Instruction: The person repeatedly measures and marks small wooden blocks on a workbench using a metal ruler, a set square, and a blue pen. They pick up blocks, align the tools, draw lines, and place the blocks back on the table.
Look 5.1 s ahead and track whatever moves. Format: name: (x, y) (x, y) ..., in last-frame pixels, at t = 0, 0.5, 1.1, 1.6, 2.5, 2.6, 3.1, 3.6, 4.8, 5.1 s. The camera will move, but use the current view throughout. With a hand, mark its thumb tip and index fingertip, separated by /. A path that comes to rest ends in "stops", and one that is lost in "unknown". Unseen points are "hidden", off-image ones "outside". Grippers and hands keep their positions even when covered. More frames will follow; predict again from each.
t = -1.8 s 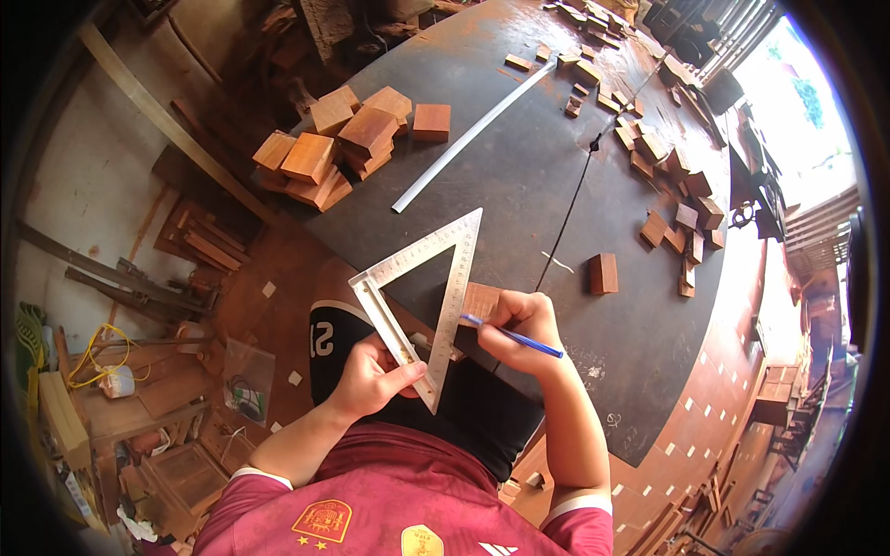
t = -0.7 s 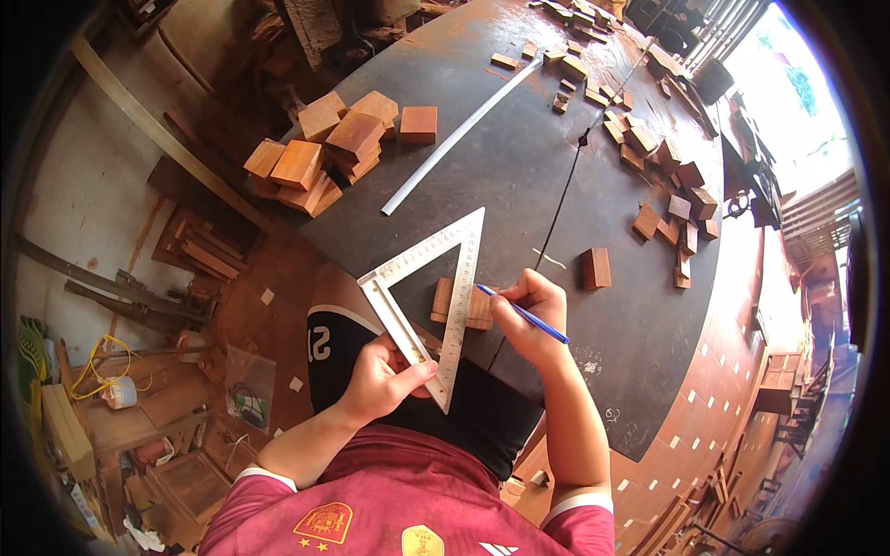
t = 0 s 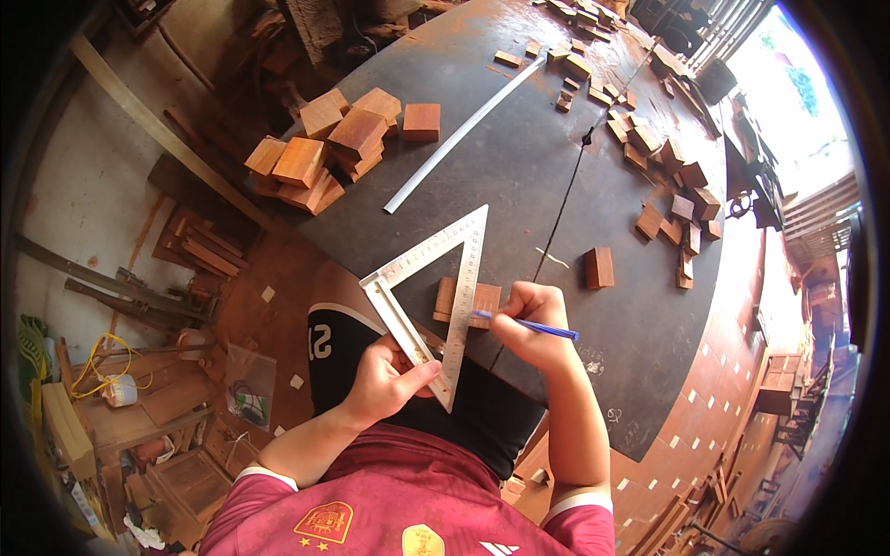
metal set square: (463, 303) (423, 276) (404, 271) (426, 269) stops
blue pen: (526, 325) (564, 308) (572, 288) (572, 292) (562, 299) (550, 296) (607, 383) (767, 519) (706, 415) (709, 360)
wide wooden block: (470, 303) (470, 303) (470, 303) (470, 303) (312, 146) (272, 129) (295, 92) (302, 104) hidden hidden
left hand: (436, 365)/(432, 349) (393, 341)/(392, 336) (366, 318)/(362, 311) (388, 308)/(366, 321) (338, 172)/(310, 129) (296, 142)/(270, 111) (304, 109)/(287, 84) (283, 109)/(281, 118) (221, 149)/(219, 137) (285, 306)/(267, 289)
right hand: (496, 316)/(510, 324) (530, 292)/(545, 298) (557, 252)/(555, 263) (568, 256)/(549, 263) (556, 267)/(534, 271) (543, 264)/(523, 269) (606, 350)/(590, 351) (756, 529)/(752, 533) (726, 397)/(709, 382) (717, 336)/(706, 332)

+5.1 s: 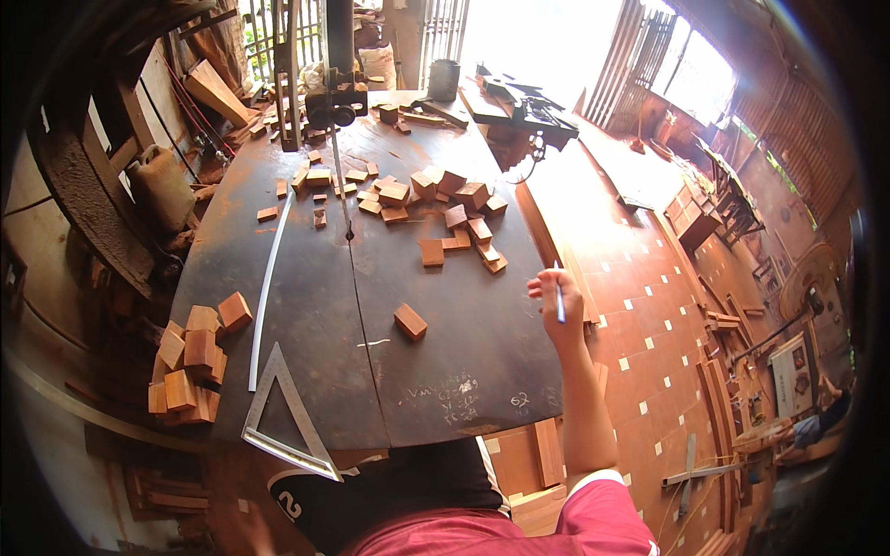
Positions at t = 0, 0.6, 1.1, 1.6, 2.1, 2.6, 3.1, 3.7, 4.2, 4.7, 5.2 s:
metal set square: (300, 411) (300, 411) (300, 411) (300, 411) (300, 411) (300, 411) (300, 411) (300, 411) (298, 413) (296, 412) (320, 405)
blue pen: (559, 293) (481, 235) (470, 227) (482, 222) (489, 211) (485, 198) (471, 291) (390, 365) (394, 367) (394, 361) (386, 376)
small wooden block: hidden hidden hidden hidden hidden (472, 193) (431, 301) (358, 391) (363, 389) (359, 365) (355, 391)
left hand: (250, 501)/(230, 496) (321, 506)/(280, 498) (323, 510)/(282, 505) (319, 508)/(285, 505) unknown
right hand: (546, 274)/(539, 279) (457, 244)/(478, 215) (455, 237)/(471, 210) (477, 230)/(487, 213) (474, 217)/(491, 204) (476, 204)/(493, 185) (446, 311)/(449, 269) (384, 403)/(366, 360) (377, 390)/(370, 356) (374, 385)/(368, 346) (374, 405)/(359, 369)

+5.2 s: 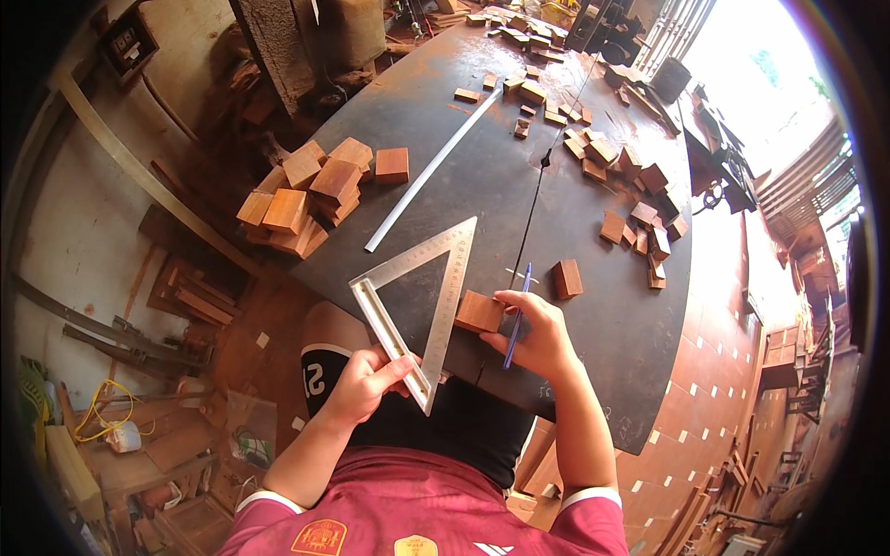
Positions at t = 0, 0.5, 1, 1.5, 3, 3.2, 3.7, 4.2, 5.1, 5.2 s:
metal set square: (448, 309) (423, 302) (426, 293) stops
blue pen: (517, 317) (522, 312) (520, 311) (517, 312) (518, 310) (512, 309) (515, 310) (525, 309) (542, 308) (534, 317)
long metal ruler: (431, 167) (431, 167) (435, 164) (433, 164) (438, 162) (437, 157) (441, 145) (427, 183) (441, 246) (444, 243)
small wooden block: (478, 313) (488, 298) (486, 298) (483, 297) (484, 297) (482, 296) (485, 297) (503, 295) (503, 298) (495, 302)
left hand: (406, 360)/(417, 362) (383, 336)/(383, 350) (365, 250)/(366, 235) (371, 252)/(367, 243) (369, 249)/(374, 241) (365, 248)/(367, 242) (363, 227)/(371, 213) (341, 267)/(352, 272) (372, 368)/(380, 363) (376, 375)/(381, 369)
right hand: (486, 336)/(498, 294) (494, 322)/(508, 288) (492, 320)/(508, 289) (489, 320)/(505, 288) (489, 321)/(504, 288) (484, 318)/(500, 286) (486, 319)/(504, 287) (508, 310)/(517, 282) (508, 317)/(523, 280) (505, 324)/(520, 288)

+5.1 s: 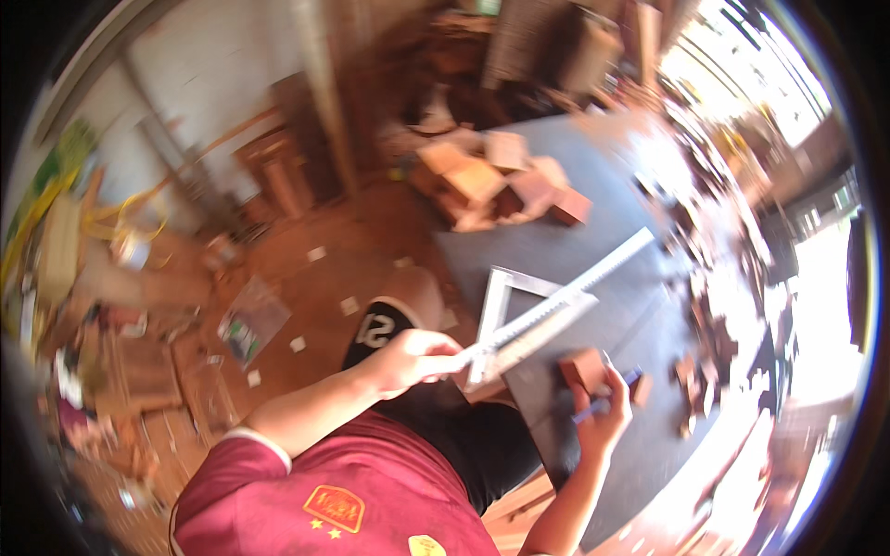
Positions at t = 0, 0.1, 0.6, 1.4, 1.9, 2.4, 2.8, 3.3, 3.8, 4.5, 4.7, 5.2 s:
blue pen: (606, 398) (599, 401) (579, 401) (574, 402) (573, 404) (573, 403) (573, 404) (570, 403) (560, 393) (558, 390) (559, 393) (618, 417)
long metal ruler: (560, 297) (570, 297) (602, 316) (609, 312) (610, 313) (611, 310) (619, 288) (616, 294) (608, 291) (609, 281) (605, 284) (606, 296)
small wooden block: (584, 371) (577, 371) (552, 379) (549, 382) (547, 386) (547, 384) (546, 386) (542, 386) (534, 378) (533, 373) (534, 375) (541, 385)
left hand: (457, 363)/(463, 362) (455, 370)/(459, 367) (498, 379)/(503, 375) (522, 382)/(517, 390) (523, 387)/(518, 383) (526, 373)/(524, 372) (519, 375)/(516, 375) (523, 374)/(519, 375) (511, 362)/(507, 362) (510, 354)/(505, 356) (511, 358)/(506, 359) (526, 375)/(520, 378)
right hand: (578, 388)/(607, 368) (573, 392)/(604, 373) (547, 400)/(577, 379) (543, 403)/(574, 384) (540, 407)/(572, 388) (543, 406)/(572, 387) (543, 406)/(571, 389) (541, 408)/(568, 387) (532, 404)/(559, 383) (530, 401)/(558, 382) (530, 404)/(560, 383) (633, 408)/(606, 382)

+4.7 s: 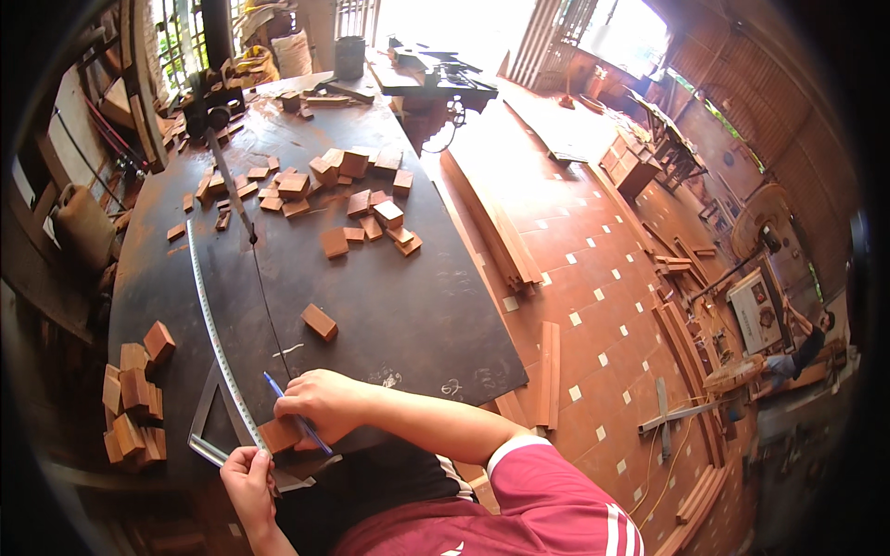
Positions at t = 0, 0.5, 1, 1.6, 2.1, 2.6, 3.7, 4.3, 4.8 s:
blue pen: (299, 414) (315, 376) (307, 399) (318, 415) (315, 417) (316, 418) (326, 412) (326, 404) (325, 375)
long metal ruler: (211, 336) (179, 372) (177, 375) (174, 378) (174, 378) (176, 374) (170, 376) (169, 373) (178, 341)
small wooden block: (280, 434) (295, 425) stops
left hand: (262, 449)/(263, 453) (275, 444)/(280, 447) (276, 442)/(280, 446) (275, 443)/(279, 447) (276, 443)/(279, 447) (275, 443)/(279, 447) (275, 452)/(278, 457) (266, 449)/(270, 453) (219, 420)/(213, 420)
right hand: (304, 446)/(286, 414) (303, 362)/(284, 374) (286, 424)/(290, 416) (287, 432)/(296, 423) (284, 434)/(295, 424) (286, 434)/(295, 425) (290, 431)/(298, 423) (291, 418)/(298, 412) (278, 386)/(288, 379)

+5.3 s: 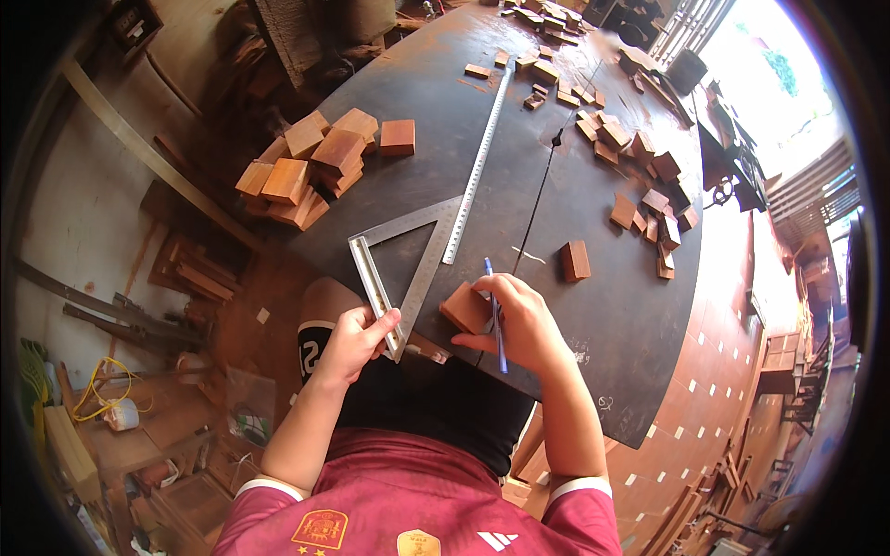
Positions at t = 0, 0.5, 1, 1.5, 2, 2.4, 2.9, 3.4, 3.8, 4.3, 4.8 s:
metal set square: (421, 278) (369, 279) (409, 290) (440, 296) (441, 293) (443, 293) (444, 292) (443, 292) (425, 290) (409, 273) (422, 244)
blue pen: (495, 314) (487, 316) (481, 314) (482, 314) (520, 312) (513, 319) (506, 319) (503, 340) (525, 333) (520, 316) (513, 287)
small wooden block: (466, 309) (464, 312) (450, 299) (459, 299) (454, 294) stops
left hand: (396, 309)/(394, 326) (314, 318)/(328, 333) (355, 322)/(367, 334) (389, 339)/(399, 347) (395, 338)/(401, 353) (400, 338)/(400, 355) (400, 339)/(403, 350) (401, 340)/(403, 348) (378, 330)/(385, 343) (363, 299)/(352, 323) (428, 316)/(453, 268)
right hand: (459, 343)/(479, 288) (453, 352)/(469, 284) (448, 330)/(465, 274) (447, 331)/(466, 272) (486, 289)/(489, 284) (476, 297)/(485, 299) (472, 293)/(482, 297) (462, 327)/(479, 333) (485, 317)/(494, 319) (502, 268)/(503, 263) (495, 270)/(510, 255)

